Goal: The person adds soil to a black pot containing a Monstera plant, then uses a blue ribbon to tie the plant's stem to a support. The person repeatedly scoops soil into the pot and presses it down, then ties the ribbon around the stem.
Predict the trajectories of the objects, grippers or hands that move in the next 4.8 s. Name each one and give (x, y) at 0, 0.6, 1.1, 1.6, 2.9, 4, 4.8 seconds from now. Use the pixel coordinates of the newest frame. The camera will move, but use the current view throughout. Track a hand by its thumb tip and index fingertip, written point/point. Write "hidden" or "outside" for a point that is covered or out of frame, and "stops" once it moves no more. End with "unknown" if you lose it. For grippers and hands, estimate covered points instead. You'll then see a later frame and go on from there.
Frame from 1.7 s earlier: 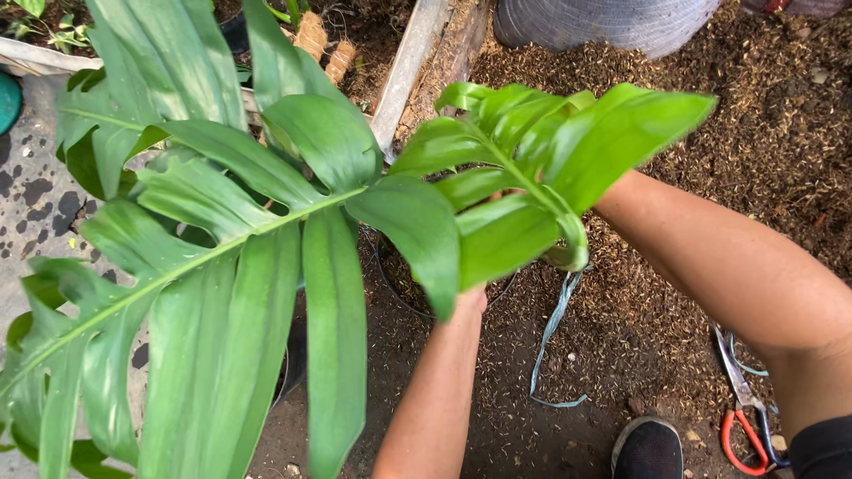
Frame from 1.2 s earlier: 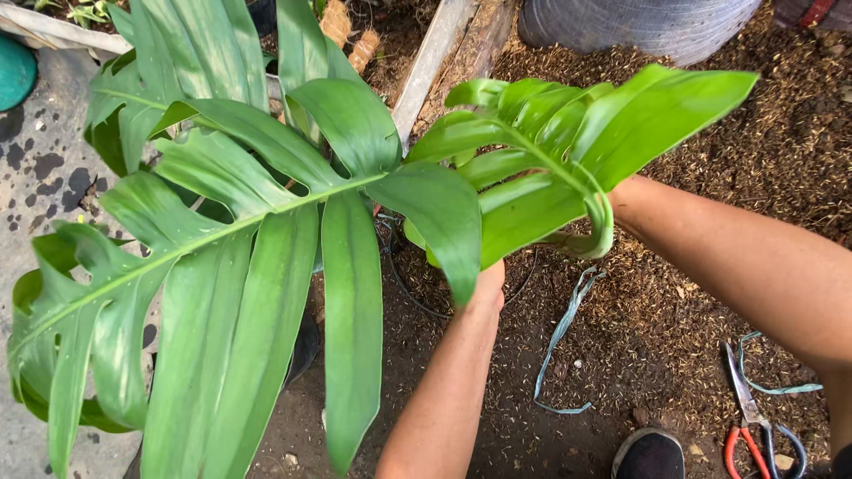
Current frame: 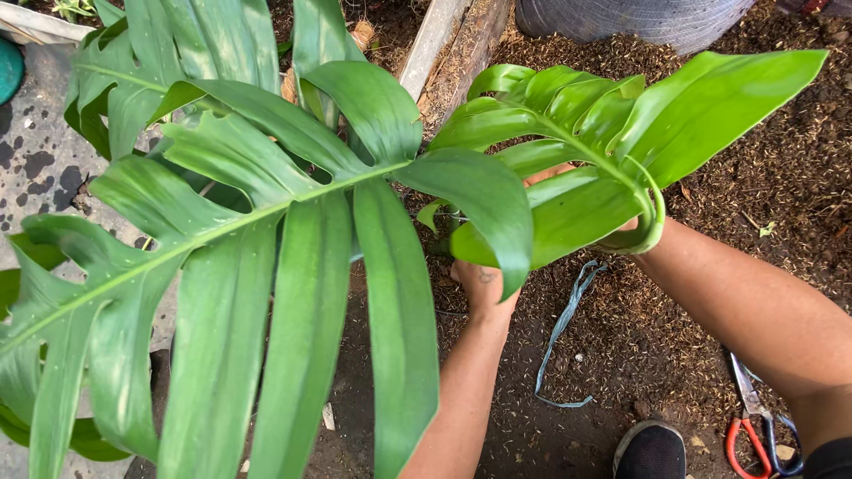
Monstera plant: (446, 193) (450, 200) (428, 206) (430, 197) (436, 174) (435, 176) (415, 188)
left hand: (503, 228)/(501, 218) (481, 227)/(492, 214) (486, 228)/(486, 218) (509, 213)/(503, 200) (520, 214)/(511, 208) (510, 222)/(504, 219) (507, 246)/(501, 231)
right hand: (592, 199)/(538, 171) (590, 184)/(548, 165) (556, 191)/(532, 187) (533, 191)/(511, 187) (544, 181)/(529, 179) (524, 155)/(523, 152) (521, 240)/(531, 218)

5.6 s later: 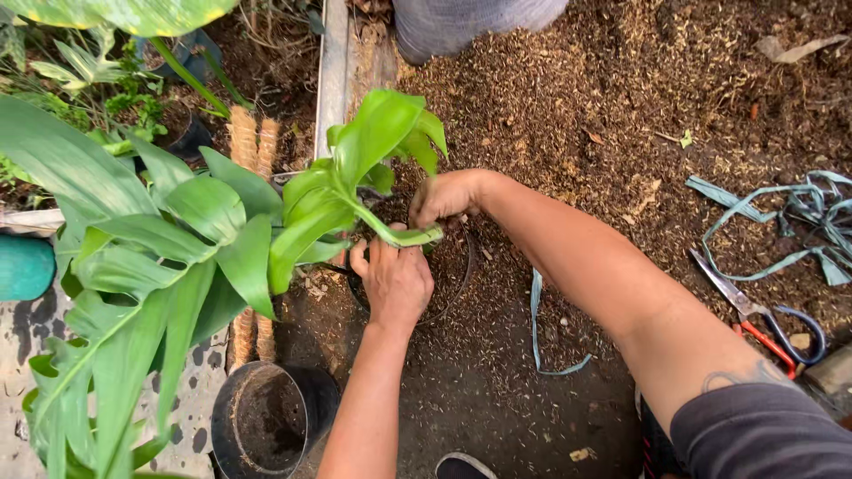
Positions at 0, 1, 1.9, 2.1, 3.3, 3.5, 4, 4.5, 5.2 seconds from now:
Monstera plant: (306, 226) (307, 239) (310, 242) (309, 236) (282, 228) (279, 232) (272, 235) (274, 234) (250, 240)
left hand: (414, 254)/(416, 237) (414, 246)/(408, 245) (412, 256)/(409, 247) (412, 266)/(410, 253) (393, 246)/(398, 235) (389, 255)/(390, 247) (384, 254)/(389, 246) (398, 245)/(390, 244) (393, 250)/(385, 256)
right hand: (420, 230)/(418, 234) (417, 242)/(415, 245) (416, 243)/(419, 245) (418, 228)/(413, 231) (407, 234)/(390, 230) (402, 234)/(390, 229) (402, 240)/(398, 237) (409, 239)/(409, 238) (404, 247)/(404, 245)

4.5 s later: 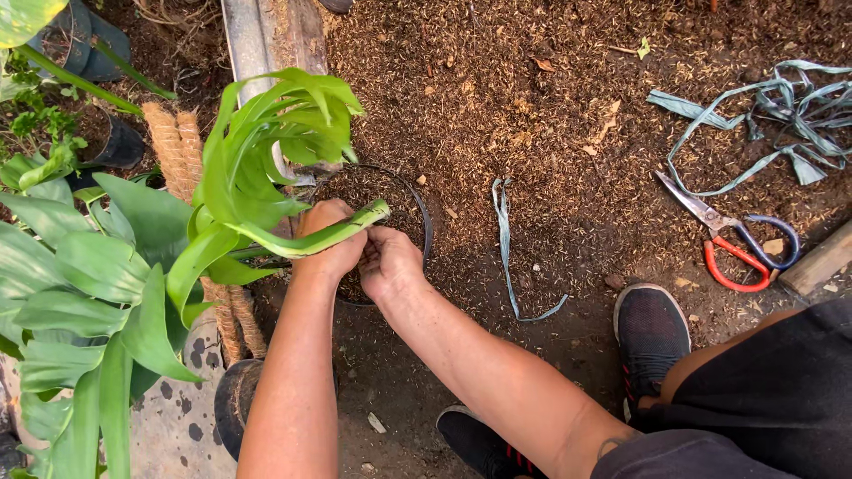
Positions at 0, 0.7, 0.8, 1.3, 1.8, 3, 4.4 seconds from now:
Monstera plant: (220, 237) (194, 250) (192, 246) (218, 247) (215, 247) (223, 241) (299, 184)
left hand: (359, 220)/(351, 220) (355, 226)/(349, 234) (356, 224)/(351, 235) (369, 223)/(357, 231) (367, 224)/(359, 231) (357, 231)/(349, 219) (390, 284)/(347, 254)
right hand: (367, 214)/(367, 212) (362, 223)/(362, 222) (360, 222)/(363, 221) (366, 226)/(371, 223) (369, 226)/(370, 219) (385, 222)/(378, 223) (386, 232)/(364, 182)

